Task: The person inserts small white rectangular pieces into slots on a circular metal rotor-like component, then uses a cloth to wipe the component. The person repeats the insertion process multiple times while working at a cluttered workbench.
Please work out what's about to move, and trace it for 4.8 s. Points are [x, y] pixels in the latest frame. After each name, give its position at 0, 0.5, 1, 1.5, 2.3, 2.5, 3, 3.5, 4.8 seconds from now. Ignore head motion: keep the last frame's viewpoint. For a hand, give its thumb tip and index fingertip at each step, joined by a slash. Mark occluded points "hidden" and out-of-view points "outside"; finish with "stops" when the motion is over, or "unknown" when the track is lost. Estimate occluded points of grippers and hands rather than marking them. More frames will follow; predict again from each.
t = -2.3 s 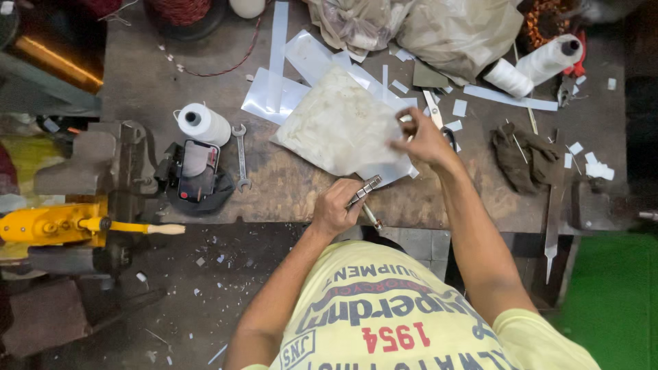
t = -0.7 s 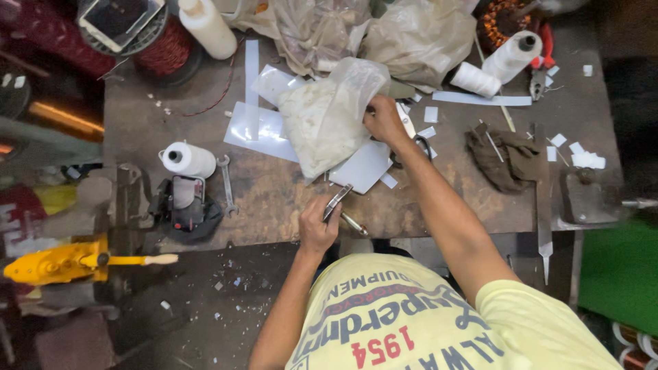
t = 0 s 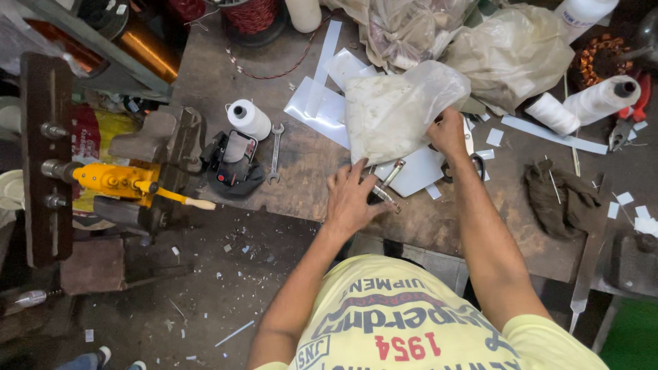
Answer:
slotted metal rotor with shaft: [378, 189] [379, 201] [378, 206] [377, 197] [374, 195] [374, 194] [373, 195] [401, 224] [380, 200]
small white rectangular piece: hidden [447, 156] [382, 192] [380, 189] [380, 190] [379, 191] hidden hidden hidden
left hand: [389, 209]/[373, 182] [380, 194]/[365, 200] [374, 190]/[385, 182] [374, 186]/[373, 175] [372, 188]/[371, 179] [371, 188]/[370, 179] [379, 197]/[363, 179] [398, 231]/[396, 212] [385, 201]/[370, 182]
right hand: [422, 118]/[426, 111] [447, 161]/[451, 151] [388, 196]/[391, 191] [385, 193]/[386, 193] [383, 194]/[386, 192] [380, 194]/[384, 188] [387, 192]/[385, 173] [419, 226]/[417, 217] [459, 165]/[450, 157]

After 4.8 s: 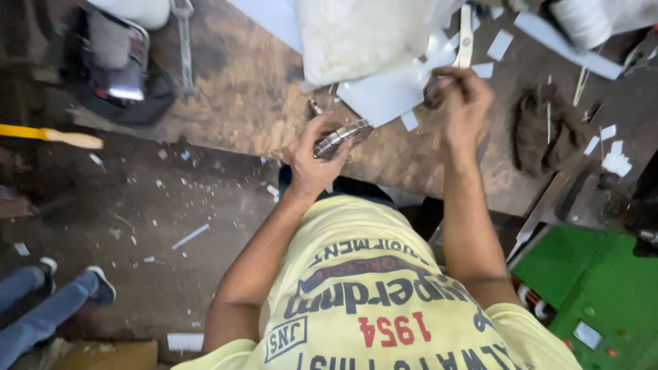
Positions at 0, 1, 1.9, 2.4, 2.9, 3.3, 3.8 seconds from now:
slotted metal rotor with shaft: [342, 139] [347, 133] [348, 136] [351, 135] [353, 129] [350, 121] [351, 118]
clear plastic bag of white pieces: [365, 27] outside stops
small white rectangular piece: hidden hidden [431, 56] [361, 114] [359, 110] [350, 107] [351, 112]
left hand: [348, 138]/[329, 113] [350, 130]/[339, 108] [355, 128]/[347, 102] [341, 120]/[350, 107] [343, 111]/[354, 95] [342, 114]/[338, 86] [341, 114]/[337, 87]
right hand: [447, 86]/[438, 73] [413, 17]/[412, 3] [436, 68]/[439, 54] [362, 128]/[365, 117] [362, 115]/[365, 116] [356, 111]/[359, 113] [353, 122]/[356, 116]

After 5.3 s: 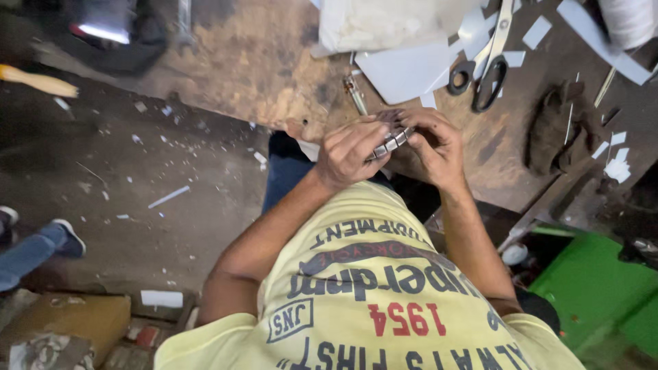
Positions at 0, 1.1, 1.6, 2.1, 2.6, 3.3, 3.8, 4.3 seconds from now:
slotted metal rotor with shaft: [390, 139] [371, 104] [376, 100] [382, 94] [379, 100] [385, 99] [420, 143] [452, 148]
clear plastic bag of white pieces: [386, 15] [386, 15] outside outside outside stops
bunch of small white pieces: hidden hidden hidden hidden [466, 19] [496, 123] stops
small white rectangular piece: hidden hidden hidden hidden hidden [513, 130] [514, 136] [457, 143]
left hand: [391, 147]/[385, 127] [374, 108]/[357, 65] [384, 99]/[375, 64] [387, 91]/[374, 58] [385, 95]/[376, 68] [397, 94]/[394, 67] [422, 130]/[416, 113] [459, 130]/[457, 118]
right hand: [407, 137]/[406, 125] [482, 21]/[480, 10] outside outside [463, 17]/[466, 3] [516, 139]/[538, 119] [519, 143]/[533, 130] [454, 157]/[463, 148]

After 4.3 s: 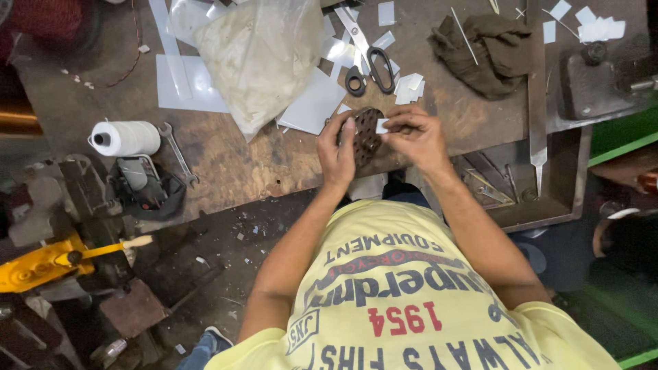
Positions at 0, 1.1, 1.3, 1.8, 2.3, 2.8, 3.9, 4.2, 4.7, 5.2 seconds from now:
slotted metal rotor with shaft: [363, 135] [357, 125] [359, 125] [355, 128] [361, 126] [362, 131] [398, 161] stops
small white rectangular piece: [382, 126] [362, 122] [362, 124] hidden hidden hidden hidden hidden hidden hidden
small white rectangular piece: hidden hidden hidden hidden hidden [426, 83] [408, 116] [408, 95] [413, 123] [409, 116]
left hand: [351, 121]/[353, 113] [352, 126]/[348, 102] [351, 127]/[347, 105] [346, 132]/[343, 110] [362, 125]/[340, 101] [361, 127]/[341, 109] [395, 175]/[393, 152] [387, 168]/[380, 141] [393, 170]/[396, 154] [396, 171]/[395, 149]
right hand: [386, 138]/[387, 127] [365, 127]/[366, 124] [367, 129]/[371, 126] [360, 128]/[368, 108] [416, 88]/[422, 73] [423, 83]/[427, 74] [413, 110]/[417, 106] [403, 101]/[408, 98] [419, 115]/[422, 113] [414, 109]/[418, 107]

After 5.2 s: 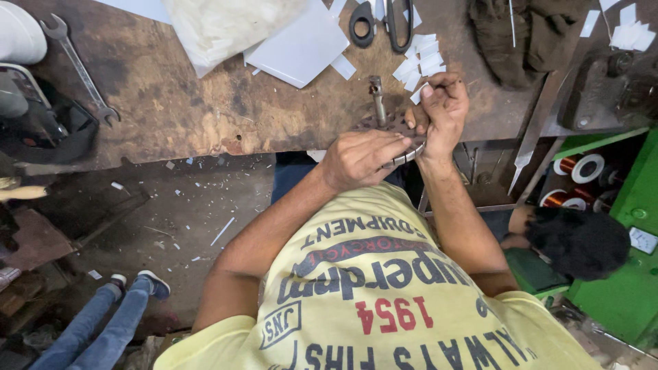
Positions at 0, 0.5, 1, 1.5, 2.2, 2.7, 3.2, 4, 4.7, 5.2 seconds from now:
slotted metal rotor with shaft: [395, 144] [373, 106] [367, 89] [371, 94] [372, 99] [367, 99] [367, 105] stops
small white rectangular piece: [419, 94] [394, 42] [394, 16] [407, 84] [385, 91] [385, 88] [347, 61] [268, 71] [291, 15] hidden
left hand: [394, 161]/[406, 142] [382, 116]/[363, 79] [376, 98]/[353, 66] [379, 95]/[364, 49] [365, 92]/[366, 67] [376, 100]/[380, 82] [349, 72]/[349, 42] [275, 75]/[257, 58] [314, 14]/outside unknown
right hand: [428, 87]/[433, 84] [399, 34]/[405, 30] [396, 16]/[400, 12] [408, 96]/[413, 85] [384, 104]/[390, 94] [393, 84]/[387, 86] [408, 50]/[411, 41] [394, 25]/outside [443, 183]/[447, 177] [437, 208]/[443, 203]

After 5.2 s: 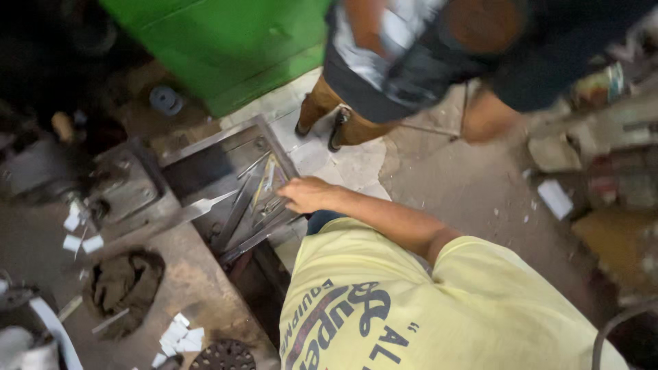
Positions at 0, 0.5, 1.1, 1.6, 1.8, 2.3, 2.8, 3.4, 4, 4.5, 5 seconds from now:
slotted metal rotor with shaft: [223, 359] [223, 359] [223, 359] [223, 359] [222, 363] [216, 335] [211, 343] [204, 344] [200, 335] [225, 316] [223, 304]
small white rectangular piece: hidden hidden outside [233, 369] [228, 341] [215, 346] outside hidden hidden hidden hidden
right hand: [291, 208]/[286, 200] [316, 233]/[307, 224] outside [241, 344]/[236, 346] [228, 336]/[221, 340] [220, 340]/[211, 340] outside outside outside [195, 361]/[193, 359] [202, 334]/[202, 322]

